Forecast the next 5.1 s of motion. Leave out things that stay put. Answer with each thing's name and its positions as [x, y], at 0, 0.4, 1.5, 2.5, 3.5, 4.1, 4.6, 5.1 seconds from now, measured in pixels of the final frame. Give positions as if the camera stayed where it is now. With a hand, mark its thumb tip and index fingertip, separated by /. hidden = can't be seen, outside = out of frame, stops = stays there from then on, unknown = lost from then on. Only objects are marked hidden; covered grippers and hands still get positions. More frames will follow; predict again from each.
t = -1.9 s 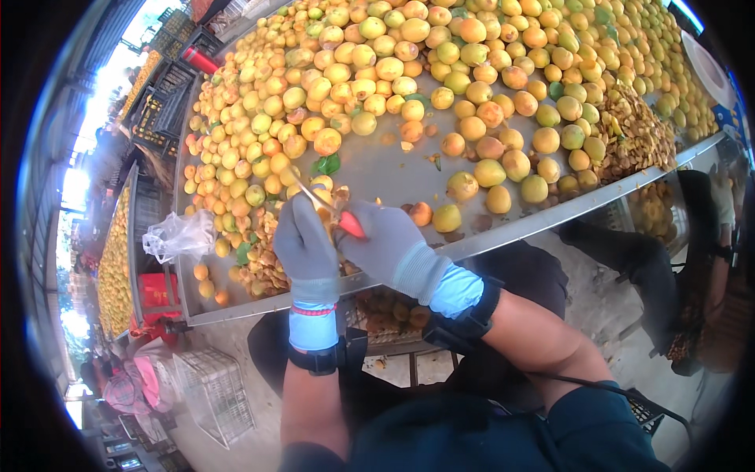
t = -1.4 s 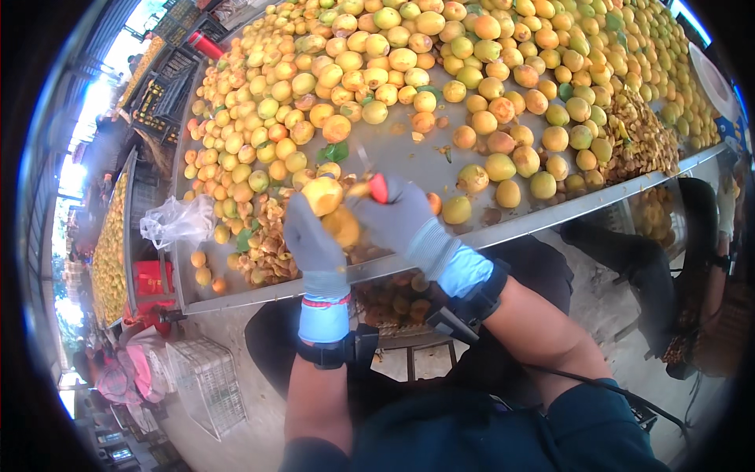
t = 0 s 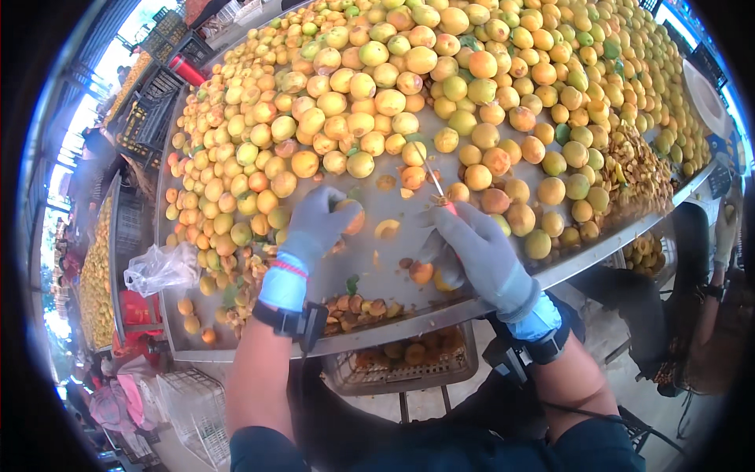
red-handled curved knife: [445, 201] [374, 299] [362, 338] [358, 322] [351, 355] [359, 360] [352, 350] [349, 347]
orange blushed apricot: [348, 216] [322, 292] [279, 344] [305, 351] [310, 335] [301, 355] [308, 349] [305, 349]
left hand: [350, 202]/[339, 201] [294, 285]/[328, 250] [262, 352]/[289, 300] [291, 369]/[297, 305] [258, 319]/[313, 287] [306, 361]/[296, 302] [291, 357]/[314, 296] [267, 346]/[309, 293]
right hand: [436, 217]/[427, 227] [371, 321]/[368, 331] [370, 352]/[372, 380] [365, 336]/[373, 363] [357, 376]/[368, 357] [359, 380]/[375, 378] [351, 374]/[365, 369] [351, 368]/[361, 364]

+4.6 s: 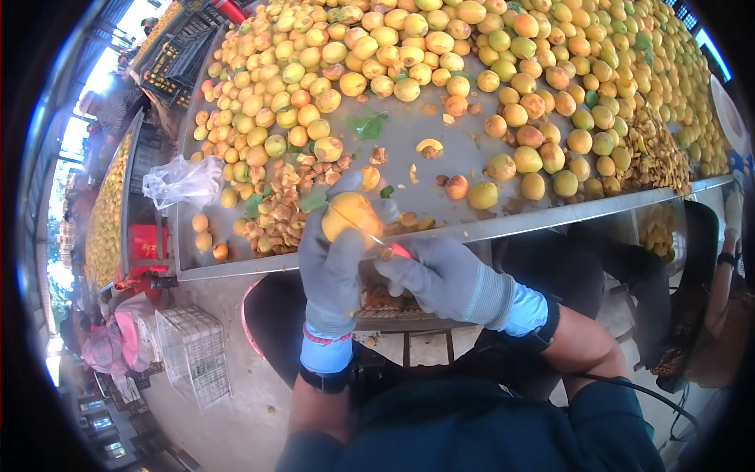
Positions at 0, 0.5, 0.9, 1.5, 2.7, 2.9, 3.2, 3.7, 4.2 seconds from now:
red-handled curved knife: [387, 247] [383, 244] [380, 235] [370, 229] [393, 211] [415, 181] [393, 203] [477, 113] [425, 141]
orange blushed apricot: [352, 219] [346, 215] [346, 211] [343, 208] [316, 215] [325, 225] [332, 238] [386, 238] [398, 237]
apricot half: hidden hidden hidden hidden [352, 169] [391, 178] [434, 166] stops
left hand: [332, 225]/[357, 184] [308, 211]/[355, 178] [302, 190]/[354, 178] [306, 193]/[353, 177] [298, 211]/[321, 174] [338, 216]/[321, 178] [350, 226]/[310, 193] [384, 229]/[376, 199] [408, 208]/[378, 172]
right hand: [385, 267]/[394, 274] [385, 262]/[391, 268] [379, 256]/[393, 263] [368, 247]/[385, 248] [389, 218]/[392, 265] [404, 199]/[398, 239] [401, 212]/[390, 260] [413, 147]/[394, 108] [379, 172]/[353, 140]

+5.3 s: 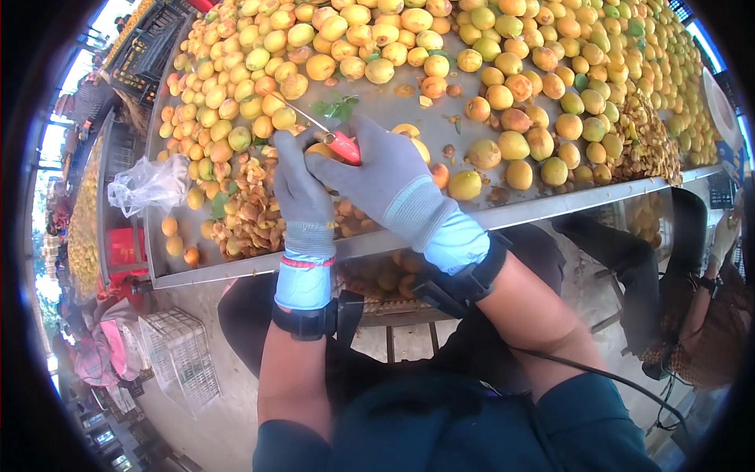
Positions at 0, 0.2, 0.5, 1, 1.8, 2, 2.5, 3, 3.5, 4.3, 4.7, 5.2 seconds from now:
red-handled curved knife: [332, 138] [334, 158] [334, 161] [348, 143] [399, 141] [385, 145] [432, 94] [459, 80] [458, 81] [389, 183] [414, 124] [376, 217]
orange blushed apricot: [319, 153] [323, 172] [318, 172] [310, 173] hidden hidden hidden hidden hidden hidden hidden hidden
apricot half: [416, 150] [416, 150] [416, 150] [416, 150] [405, 180] [403, 198] [403, 198] [403, 198] [389, 203] [364, 212] [344, 218] [330, 202]
left hand: [290, 135]/[321, 133] [310, 160]/[323, 146] [325, 176]/[321, 146] [262, 147]/[315, 133] [348, 264]/[355, 241] [343, 233]/[348, 216] [416, 145]/[406, 114] [395, 132]/[388, 113] [415, 204]/[414, 173] [342, 202]/[359, 165] [329, 210]/[330, 174] [304, 201]/[303, 157]
right hand: [325, 155]/[357, 149] [317, 188]/[337, 184] [316, 199]/[319, 192] [332, 171]/[336, 166] [405, 165]/[410, 138] [400, 167]/[406, 149] [435, 115]/[437, 118] [452, 103]/[451, 104] [450, 108]/[448, 108] [400, 185]/[405, 174] [407, 153]/[415, 151] [375, 248]/[375, 257]

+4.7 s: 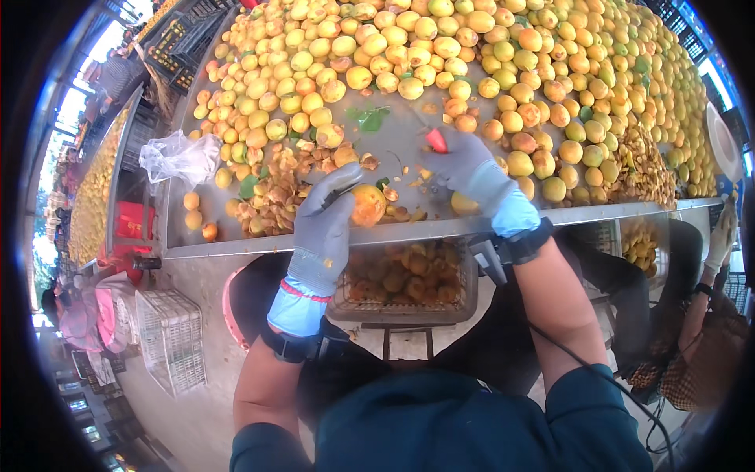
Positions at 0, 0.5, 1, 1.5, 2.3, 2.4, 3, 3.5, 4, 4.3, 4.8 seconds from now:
red-handled curved knife: [432, 136] [394, 207] [403, 200] [402, 211] [389, 233] [390, 248] [428, 184] [433, 197] [437, 209] [398, 223] [398, 218]
apricot half: [366, 205] [360, 186] [367, 194] [364, 197] [367, 186] [393, 187] [384, 204] [396, 225] hidden hidden hidden
small apricot piece: hidden [402, 255] [404, 251] [404, 262] [398, 286] [405, 298] [420, 238] [422, 247] [407, 250] [366, 255] [313, 251]
left hand: [352, 200]/[356, 170] [334, 186]/[337, 149] [340, 178]/[354, 145] [300, 168]/[355, 147] [281, 160]/[364, 130] [284, 161]/[372, 127] [369, 204]/[372, 158] [387, 232]/[405, 175] [357, 214]/[382, 198] [349, 234]/[384, 223] [300, 241]/[324, 221]
right hand: [424, 160]/[431, 160] [392, 233]/[388, 244] [395, 227]/[395, 242] [391, 242]/[391, 251] [383, 267]/[386, 276] [381, 278]/[386, 290] [412, 210]/[413, 230] [415, 222]/[414, 235] [405, 228]/[399, 232] [380, 245]/[379, 235] [371, 234]/[364, 231]

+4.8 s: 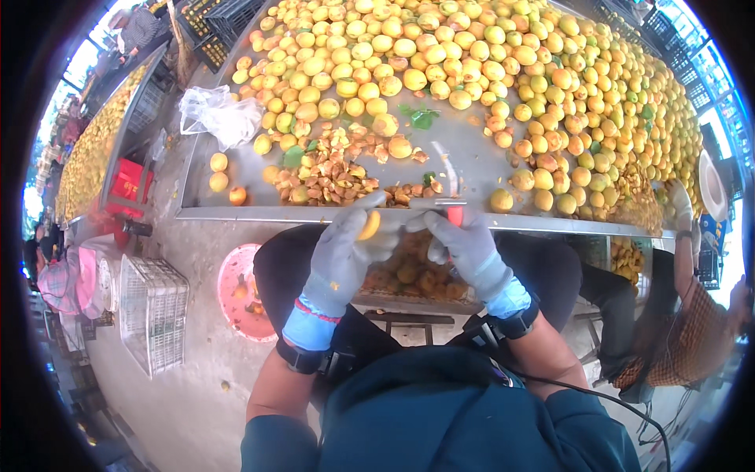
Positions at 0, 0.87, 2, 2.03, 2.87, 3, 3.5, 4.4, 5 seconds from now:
red-handled curved knife: [453, 204] [480, 213] [506, 203] [513, 210] [482, 250] [478, 255] [512, 194] [488, 199] [473, 256]
blemished yellow apricot: [385, 124] [383, 123] [476, 197] [482, 200] hidden hidden hidden hidden hidden
yellow-orange apricot: hidden hidden hidden hidden hidden hidden hidden [457, 183] [441, 204]
left hand: [362, 212]/[382, 198] [384, 131]/[382, 108] [465, 217]/[469, 163] [466, 217]/[468, 163] [648, 387]/[657, 362] [623, 296]/[631, 287] [362, 125]/[373, 120] [456, 174]/[458, 159] [422, 204]/[435, 169]
right hand: [428, 215]/[418, 213] [465, 221]/[451, 219] [492, 211]/[475, 222] [496, 212]/[478, 222] [473, 251]/[455, 255] [474, 255]/[453, 256] [502, 202]/[478, 196] [496, 202]/[466, 222] [486, 260]/[444, 295]

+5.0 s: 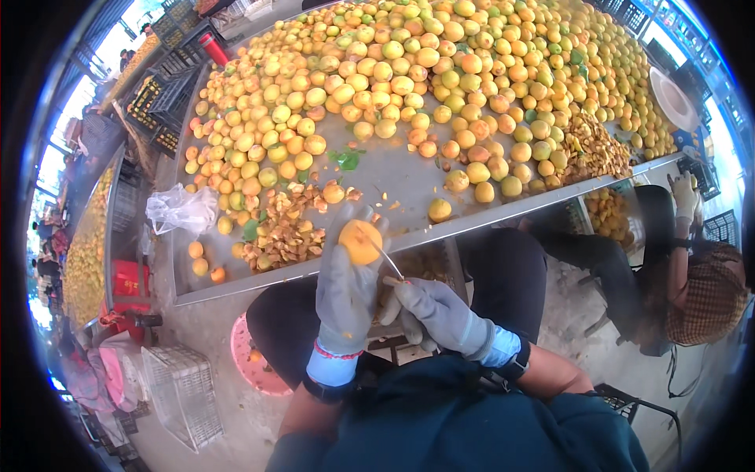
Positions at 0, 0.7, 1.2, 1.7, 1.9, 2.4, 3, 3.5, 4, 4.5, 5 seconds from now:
red-handled curved knife: [401, 278] [400, 277] [391, 270] [410, 251] [402, 249] [400, 259] [431, 228] [402, 219] [404, 258] [474, 174] [428, 205]
yellow-orange apricot: [360, 242] [378, 248] [368, 240] [381, 227] [386, 222] [382, 238] [366, 226] [385, 258] [349, 237] [387, 255] [391, 263]
left hand: [337, 249]/[349, 211] [351, 255]/[367, 221] [351, 236]/[377, 225] [358, 221]/[381, 210] [355, 219]/[395, 212] [364, 219]/[386, 218] [356, 211]/[368, 195] [393, 256]/[382, 224] [320, 216]/[354, 209] [370, 236]/[383, 242] [385, 243]/[390, 238]
right hand: [408, 280]/[390, 319] [396, 289]/[389, 305] [383, 278]/[384, 297] [409, 255]/[401, 293] [405, 248]/[397, 296] [395, 264]/[392, 284] [412, 244]/[416, 259] [391, 226]/[382, 253] [402, 268]/[403, 263] [445, 164]/[430, 164] [388, 208]/[392, 206]

